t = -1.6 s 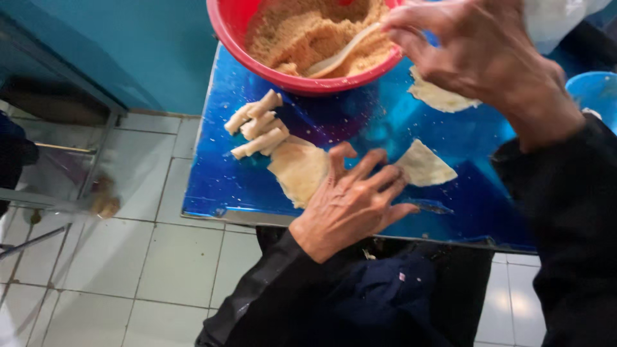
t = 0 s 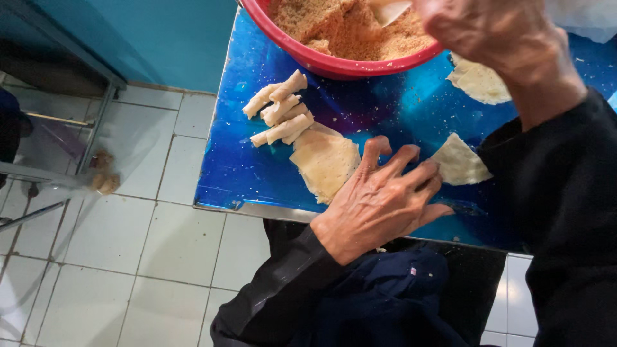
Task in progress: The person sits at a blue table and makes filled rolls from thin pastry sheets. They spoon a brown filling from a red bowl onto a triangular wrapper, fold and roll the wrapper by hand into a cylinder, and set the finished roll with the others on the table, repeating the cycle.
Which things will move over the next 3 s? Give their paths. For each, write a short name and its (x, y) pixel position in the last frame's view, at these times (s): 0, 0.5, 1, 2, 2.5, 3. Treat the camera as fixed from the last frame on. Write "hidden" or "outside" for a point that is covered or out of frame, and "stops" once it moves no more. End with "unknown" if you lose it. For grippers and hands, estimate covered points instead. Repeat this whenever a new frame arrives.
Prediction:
white plastic spoon: (392, 11) hidden hidden (483, 169) (492, 169) hidden

